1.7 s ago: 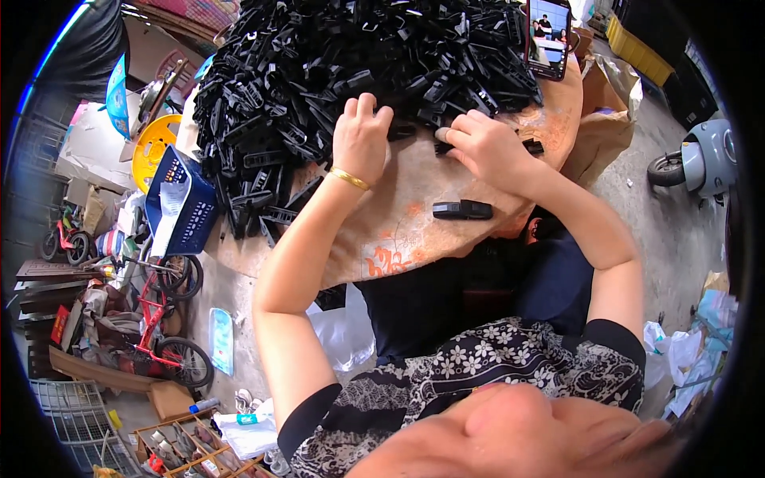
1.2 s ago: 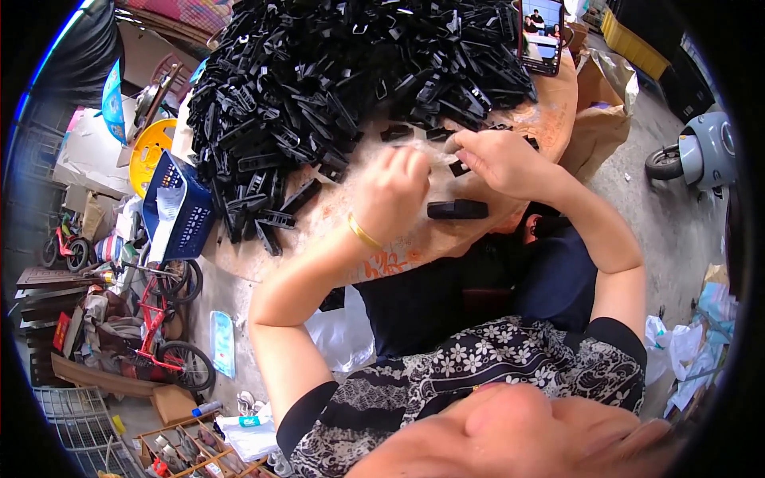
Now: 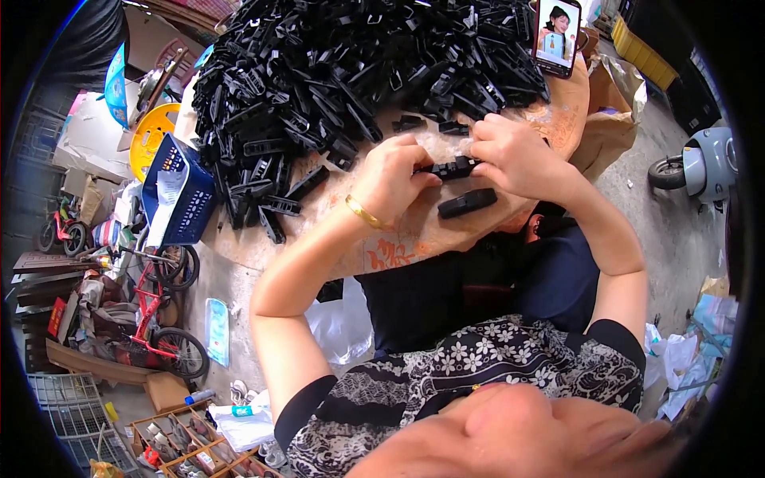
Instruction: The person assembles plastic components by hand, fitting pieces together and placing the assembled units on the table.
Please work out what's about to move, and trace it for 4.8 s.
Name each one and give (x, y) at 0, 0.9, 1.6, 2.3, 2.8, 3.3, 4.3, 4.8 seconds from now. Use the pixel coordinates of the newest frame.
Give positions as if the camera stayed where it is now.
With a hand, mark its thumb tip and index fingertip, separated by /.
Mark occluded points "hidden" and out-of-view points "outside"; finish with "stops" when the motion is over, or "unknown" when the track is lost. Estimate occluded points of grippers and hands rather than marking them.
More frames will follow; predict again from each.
black plastic clip: (445, 171) (472, 213) stops
black plastic clip: hidden hidden (431, 141) (449, 166) (477, 206) stops
black plastic clip: hidden hidden hidden hidden hidden (435, 120) (431, 167) (440, 163)
small black clip insert: hidden (454, 140) (480, 139) hidden hidden hidden hidden hidden
small black clip insert: hidden hidden hidden hidden hidden (465, 120) (477, 152) (464, 159)
left hand: (432, 178)/(425, 164) (388, 108)/(387, 81) (404, 147)/(414, 117) (434, 170)/(432, 159) (408, 124)/(411, 103) (423, 132)/(429, 110) (424, 166)/(440, 147) (435, 173)/(430, 153)
right hand: (478, 171)/(482, 158) (458, 147)/(450, 131) (488, 149)/(481, 130) (463, 173)/(466, 159) (445, 122)/(426, 99) (455, 130)/(463, 107) (486, 164)/(484, 147) (475, 165)/(470, 147)

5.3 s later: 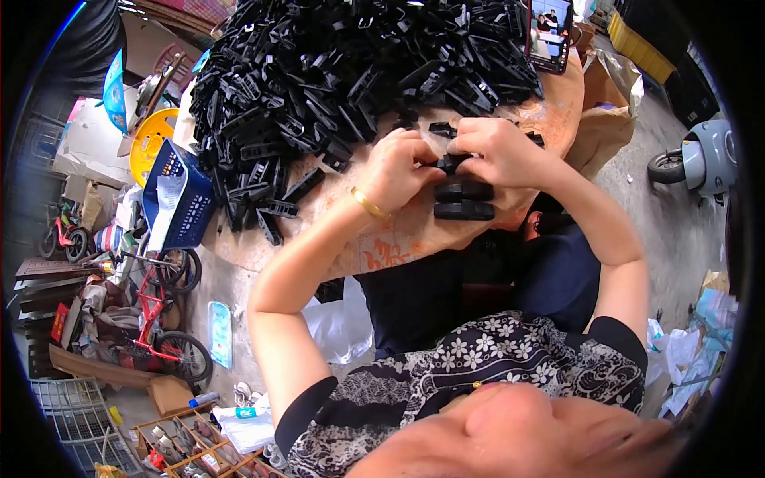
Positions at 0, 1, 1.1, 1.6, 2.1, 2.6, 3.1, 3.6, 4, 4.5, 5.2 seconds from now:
black plastic clip: (449, 164) (481, 201) stops
black plastic clip: hidden (438, 154) (439, 161) (443, 163) (417, 162) (432, 158) (463, 187) stops
black plastic clip: hidden hidden hidden hidden hidden hidden hidden (424, 115) (453, 144) (440, 141) (449, 156)
small black clip insert: hidden hidden (529, 141) (479, 130) (479, 151) (457, 148) hidden hidden hidden hidden hidden
small black clip insert: hidden hidden hidden hidden hidden hidden hidden (447, 152) (484, 143) (459, 135) hidden
left hand: (437, 175)/(431, 161) (435, 159)/(429, 145) (435, 168)/(430, 150) (436, 171)/(432, 156) (408, 160)/(421, 140) (422, 170)/(414, 152) (438, 166)/(434, 138) (409, 127)/(420, 104) (436, 159)/(442, 139) (431, 134)/(429, 126) (438, 166)/(433, 156)
right hand: (465, 170)/(457, 156) (490, 134)/(487, 116) (533, 125)/(531, 107) (483, 139)/(466, 115) (489, 157)/(485, 140) (468, 156)/(463, 140) (455, 149)/(450, 133) (451, 156)/(438, 140) (491, 149)/(485, 134) (470, 144)/(466, 127) (472, 156)/(470, 142)

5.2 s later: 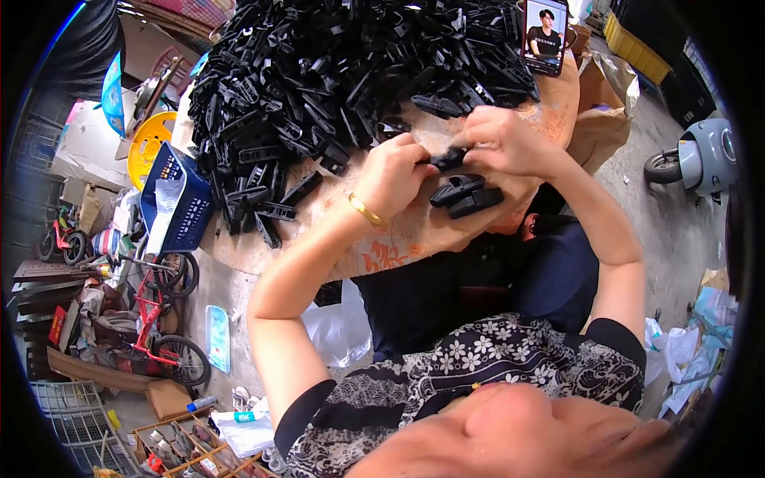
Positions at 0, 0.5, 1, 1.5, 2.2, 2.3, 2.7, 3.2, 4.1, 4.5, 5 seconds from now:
black plastic clip: (447, 159) (456, 166) (460, 167) (462, 166) (463, 181) stops
black plastic clip: hidden hidden hidden hidden hidden hidden hidden (345, 98) (444, 176) (446, 173) (445, 167)
small black clip insert: hidden hidden hidden hidden hidden hidden hidden hidden hidden (416, 119) (465, 159)
left hand: (435, 170)/(431, 159) (441, 183)/(435, 170) (438, 181)/(435, 170) (437, 179)/(436, 166) (425, 170)/(418, 155) (392, 132)/(372, 118) (376, 135)/(346, 107) (342, 111)/(332, 83) (433, 185)/(425, 170) (438, 185)/(425, 176) (431, 177)/(424, 168)
right hand: (470, 159)/(468, 145) (532, 313)/(551, 292) (681, 396)/(661, 385) (687, 387)/(658, 389) (677, 391)/(640, 395) (686, 395)/(646, 407) (678, 393)/(642, 395) (441, 152)/(434, 121) (421, 128)/(411, 116) (419, 126)/(401, 104) (474, 170)/(472, 149)

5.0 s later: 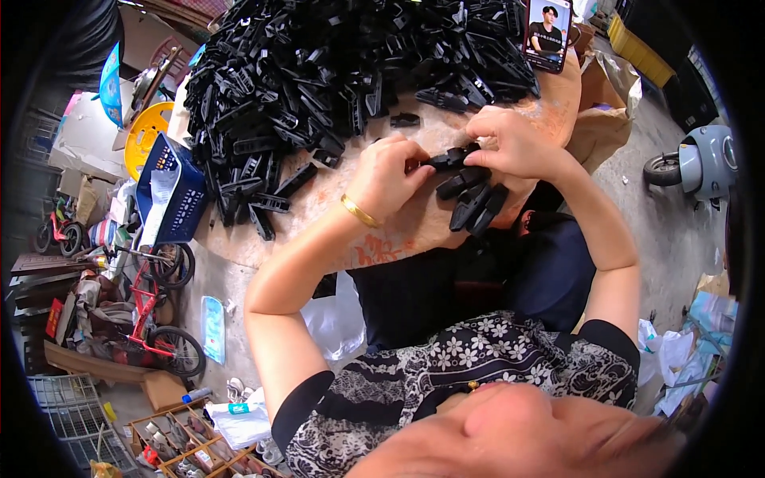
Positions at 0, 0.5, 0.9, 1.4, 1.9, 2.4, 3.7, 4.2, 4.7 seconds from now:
black plastic clip: (442, 160) (451, 162) (450, 181) (457, 182) (457, 182) (457, 182) hidden hidden hidden
black plastic clip: hidden hidden hidden (386, 108) (429, 154) (431, 153) (458, 216) stops
small black clip insert: hidden hidden hidden (427, 134) (466, 134) hidden hidden hidden hidden
small black clip insert: hidden hidden hidden hidden hidden hidden (440, 127) (457, 143) (453, 157)
left hand: (428, 171)/(422, 161) (434, 173)/(421, 165) (424, 138)/(409, 125) (387, 127)/(372, 109) (424, 168)/(417, 145) (425, 168)/(416, 153) (403, 137)/(399, 130) (413, 169)/(432, 144) (419, 173)/(412, 156)
right hand: (473, 165)/(471, 143) (488, 162)/(489, 147) (477, 183)/(478, 167) (436, 129)/(422, 120) (478, 146)/(476, 130) (448, 155)/(448, 143) (443, 133)/(428, 111) (469, 152)/(468, 136) (466, 164)/(467, 150)

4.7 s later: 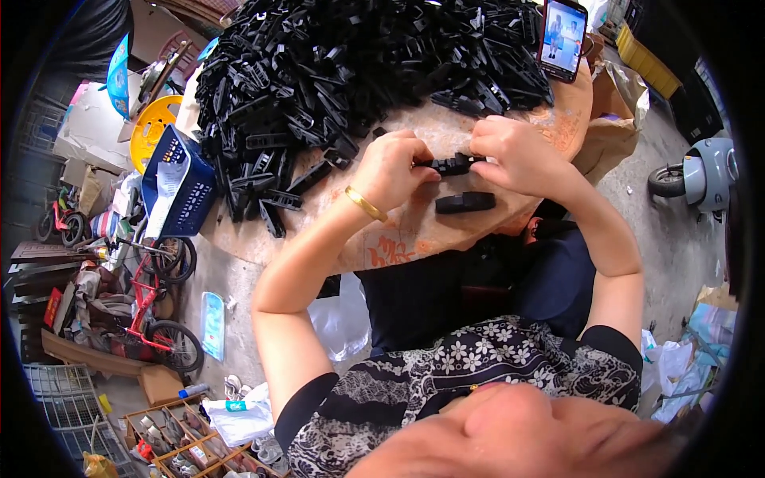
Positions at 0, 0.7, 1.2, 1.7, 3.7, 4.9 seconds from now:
black plastic clip: (445, 166) (478, 197) stops
left hand: (431, 175)/(426, 158) (359, 92)/(324, 78) (391, 110)/(357, 93) (413, 128)/(384, 100) unknown
right hand: (479, 168)/(480, 154) (509, 232)/(501, 210) (516, 396)/(499, 397) (542, 404)/(521, 396) (540, 394)/(507, 383) (517, 391)/(489, 383)

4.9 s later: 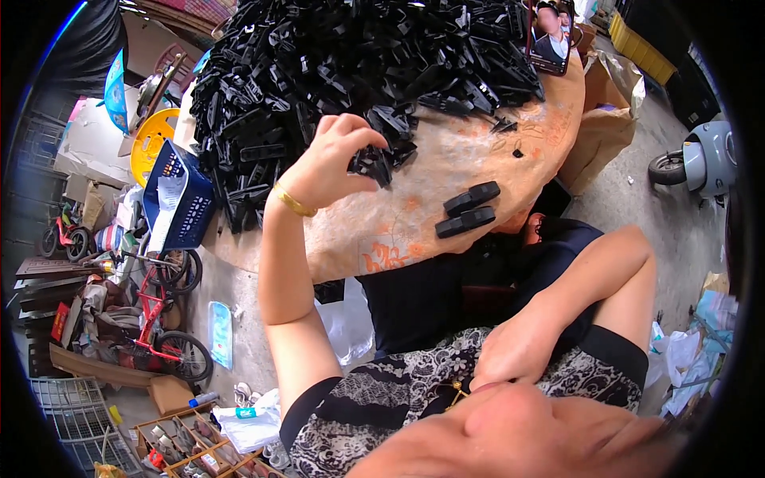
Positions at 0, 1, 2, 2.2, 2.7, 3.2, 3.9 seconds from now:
black plastic clip: hidden (454, 177) (438, 171) (439, 171) (464, 203) stops
black plastic clip: hidden hidden hidden hidden hidden (395, 147) (440, 151)
small black clip insert: hidden (473, 149) (459, 167) hidden hidden hidden hidden
left hand: (371, 181)/(381, 143) (446, 187)/(444, 164) (439, 183)/(436, 163) (424, 181)/(416, 165) (403, 134)/(412, 116) (383, 134)/(386, 118) (427, 162)/(422, 148)
right hand: (519, 391)/(490, 384) (485, 153)/(469, 135) (470, 176)/(474, 161) (475, 174)/(478, 159) (469, 188)/(474, 174) (417, 113)/(403, 104) (477, 159)/(465, 144)

